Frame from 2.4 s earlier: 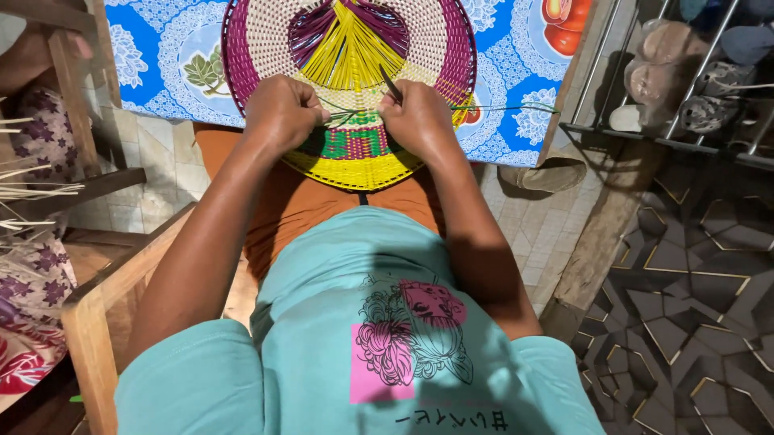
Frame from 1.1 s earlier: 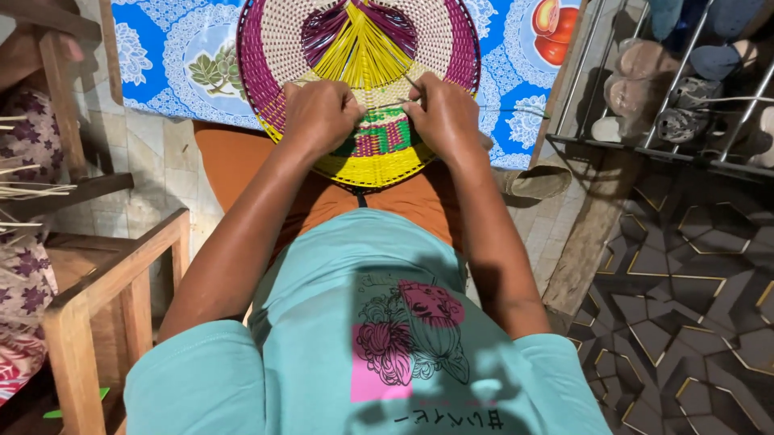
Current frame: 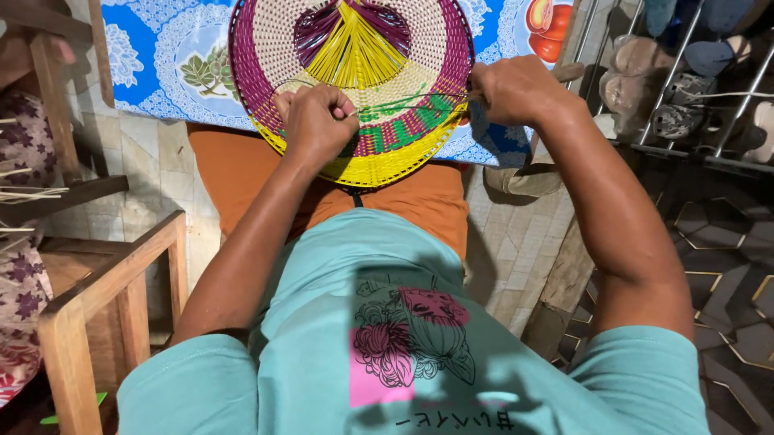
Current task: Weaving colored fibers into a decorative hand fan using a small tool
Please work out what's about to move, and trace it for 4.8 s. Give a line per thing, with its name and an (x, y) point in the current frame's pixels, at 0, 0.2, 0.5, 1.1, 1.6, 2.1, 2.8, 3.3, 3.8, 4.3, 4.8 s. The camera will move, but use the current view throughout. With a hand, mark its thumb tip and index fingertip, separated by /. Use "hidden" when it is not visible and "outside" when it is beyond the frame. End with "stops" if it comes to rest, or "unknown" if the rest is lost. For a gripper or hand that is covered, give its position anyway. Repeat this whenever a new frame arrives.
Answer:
round woven hand fan: (351, 65) (351, 64) (361, 64) (351, 64) (348, 64) (348, 54) (354, 58) (352, 59) (356, 53) stops
small wooden-handled knife: (532, 80) (550, 80) (568, 76) (426, 114) (419, 112) (497, 97) (485, 84) (503, 77) (420, 109) (410, 105) (406, 103)
green fiber strand: (411, 99) (417, 98) (421, 93) (468, 106) (471, 118) (411, 89) (400, 93) (397, 93) (385, 97) (376, 101) (375, 95)
left hand: (348, 118)/(349, 119) (359, 120)/(357, 113) (370, 116)/(360, 104) (363, 100)/(358, 110) (364, 103)/(351, 94) (381, 103)/(362, 93) (363, 111)/(359, 91) (358, 115)/(340, 83) (330, 109)/(326, 108) (337, 109)/(331, 107) (343, 116)/(326, 120)
right hand: (497, 100)/(484, 88) (517, 100)/(504, 89) (494, 75)/(496, 73) (388, 117)/(380, 109) (379, 104)/(378, 93) (455, 80)/(450, 71) (427, 83)/(437, 68) (446, 70)/(447, 67) (403, 119)/(422, 120) (378, 119)/(411, 116) (376, 119)/(411, 115)

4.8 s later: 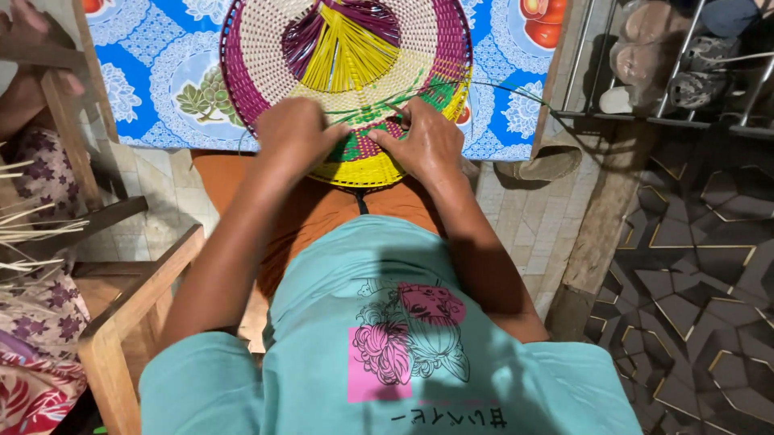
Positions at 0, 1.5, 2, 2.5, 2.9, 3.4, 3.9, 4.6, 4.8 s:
green fiber strand: (369, 111) (348, 113) (369, 109) (370, 108) (350, 116) (357, 115) (343, 118) (364, 115) (354, 121)
left hand: (339, 135)/(323, 140) (288, 169)/(260, 164) (340, 132)/(325, 123) (341, 123)/(331, 116) (283, 145)/(282, 147) (354, 139)/(321, 142) (300, 143)/(287, 145) (352, 122)/(347, 128) (330, 130)/(324, 134)

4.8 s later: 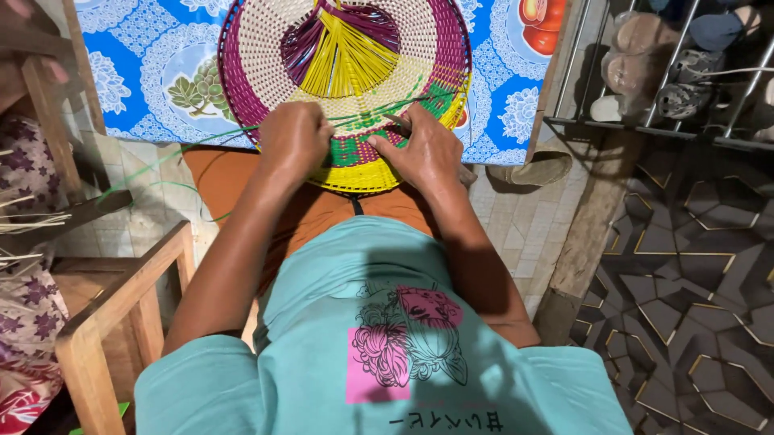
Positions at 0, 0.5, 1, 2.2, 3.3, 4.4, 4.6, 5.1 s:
small wooden-handled knife: (400, 122) (400, 121) (399, 121) (398, 121) (396, 150) (528, 83) (516, 99) (448, 53)
green fiber strand: (351, 120) (330, 123) (322, 123) (322, 122) (311, 129) (331, 125) (343, 123) (353, 123)
left hand: (326, 128)/(320, 132) (290, 140)/(285, 144) (274, 141)/(268, 146) (268, 139)/(264, 144) (342, 145)/(349, 128) (289, 140)/(304, 107) (309, 140)/(322, 113) (332, 150)/(344, 140)
right hand: (371, 140)/(405, 131) (372, 140)/(405, 133) (371, 140)/(405, 132) (371, 140)/(405, 132) (388, 146)/(379, 125) (507, 82)/(506, 68) (459, 71)/(479, 45) (394, 38)/outside

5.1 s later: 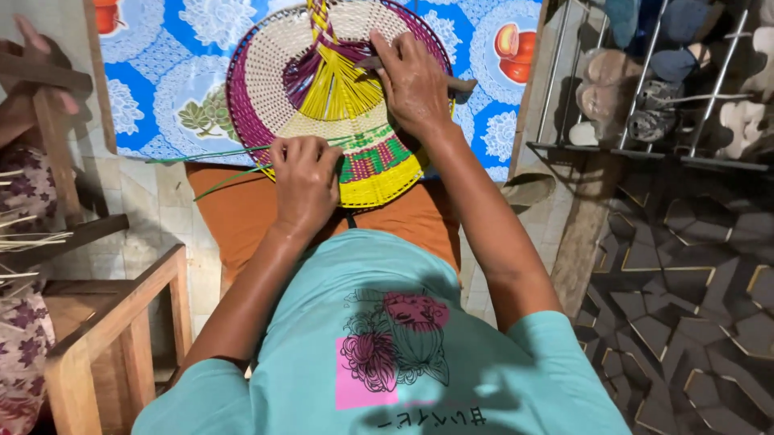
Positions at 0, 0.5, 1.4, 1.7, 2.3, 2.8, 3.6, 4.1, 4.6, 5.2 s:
small wooden-handled knife: (429, 79) (480, 124) (496, 133) (512, 121) (619, 100) (583, 99) (474, 129) (467, 134) (398, 127) (490, 90)
green fiber strand: (345, 139) (366, 136) (390, 126) (394, 122) (443, 111) (417, 115) (436, 132) (420, 127) (381, 126) (371, 130)
left hand: (326, 164)/(336, 154) (344, 151)/(329, 106) (348, 157)/(346, 115) (347, 158)/(345, 116) (346, 159)/(346, 117) (374, 128)/(366, 111) (441, 132)/(436, 130) (423, 141)/(429, 137) (388, 99)/(387, 107) (335, 100)/(326, 103)
right hand: (382, 66)/(376, 33) (458, 120)/(463, 120) (458, 111)/(461, 116) (471, 105)/(469, 107) (566, 79)/(572, 77) (508, 90)/(501, 94) (451, 144)/(461, 134) (430, 143)/(458, 128) (398, 120)/(380, 95) (452, 76)/(463, 42)

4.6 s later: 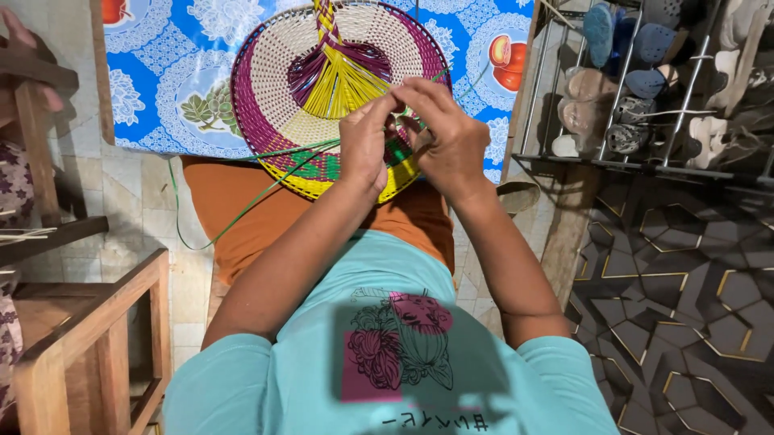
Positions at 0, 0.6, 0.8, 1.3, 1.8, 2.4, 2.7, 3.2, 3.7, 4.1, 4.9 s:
small wooden-handled knife: (411, 121) (493, 92) (515, 84) (481, 87) (481, 73) (464, 84) (454, 89) (438, 98) (426, 101) (435, 91) (408, 117)
green fiber strand: (393, 121) (381, 126) (369, 128) (364, 128) (368, 102) (378, 125) (373, 127) (389, 123) (382, 122) (385, 120) (363, 130)
thin metal needle: hidden (311, 111) (290, 118) (286, 119) (267, 120) (324, 114) (346, 116) (386, 117) (382, 120) hidden hidden
left hand: (399, 96)/(398, 103) (347, 96)/(338, 98) (324, 98)/(316, 105) (321, 101)/(310, 103) (300, 98)/(289, 102) (364, 104)/(353, 105) (372, 110)/(364, 110) (345, 126)/(342, 128) (359, 121)/(343, 138) (347, 123)/(342, 133) (325, 133)/(331, 141)
right hand: (410, 115)/(397, 89) (460, 76)/(474, 42) (478, 90)/(489, 68) (437, 88)/(444, 79) (455, 71)/(455, 74) (418, 96)/(403, 71) (381, 107)/(383, 106) (407, 108)/(422, 117) (405, 110)/(417, 119) (407, 111)/(422, 109) (383, 117)/(396, 119)

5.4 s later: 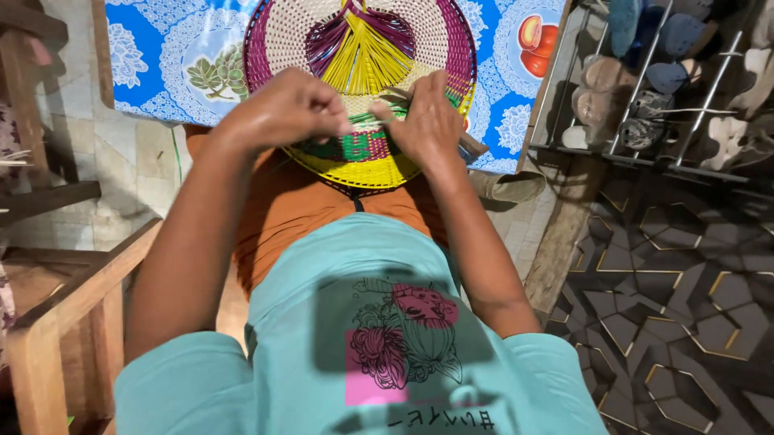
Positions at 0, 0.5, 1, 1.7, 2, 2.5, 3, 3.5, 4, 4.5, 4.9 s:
small wooden-handled knife: (438, 124) (432, 102) (448, 109) (462, 127) (445, 103) (413, 85) (401, 100) (404, 98) (420, 109) (412, 103) (431, 120)
green fiber strand: (366, 122) (385, 111) (376, 111) (387, 111) (391, 111) (369, 119) (368, 117) (369, 119) (346, 122) (321, 126) (364, 123)
left hand: (343, 128)/(333, 135) (377, 113)/(368, 118) (336, 112)/(341, 115) (339, 119)/(345, 121) (341, 118)/(348, 117) (351, 119)/(337, 106) (328, 107)/(333, 108) (336, 105)/(343, 108) (299, 121)/(296, 139) (257, 130)/(253, 130) (355, 114)/(341, 110)
right hand: (370, 106)/(414, 98) (391, 96)/(410, 106) (399, 95)/(419, 108) (413, 101)/(419, 110) (411, 104)/(429, 114) (382, 106)/(407, 115) (394, 105)/(396, 108) (383, 108)/(393, 107) (380, 105)/(392, 105) (378, 106)/(393, 106) (382, 118)/(384, 110)

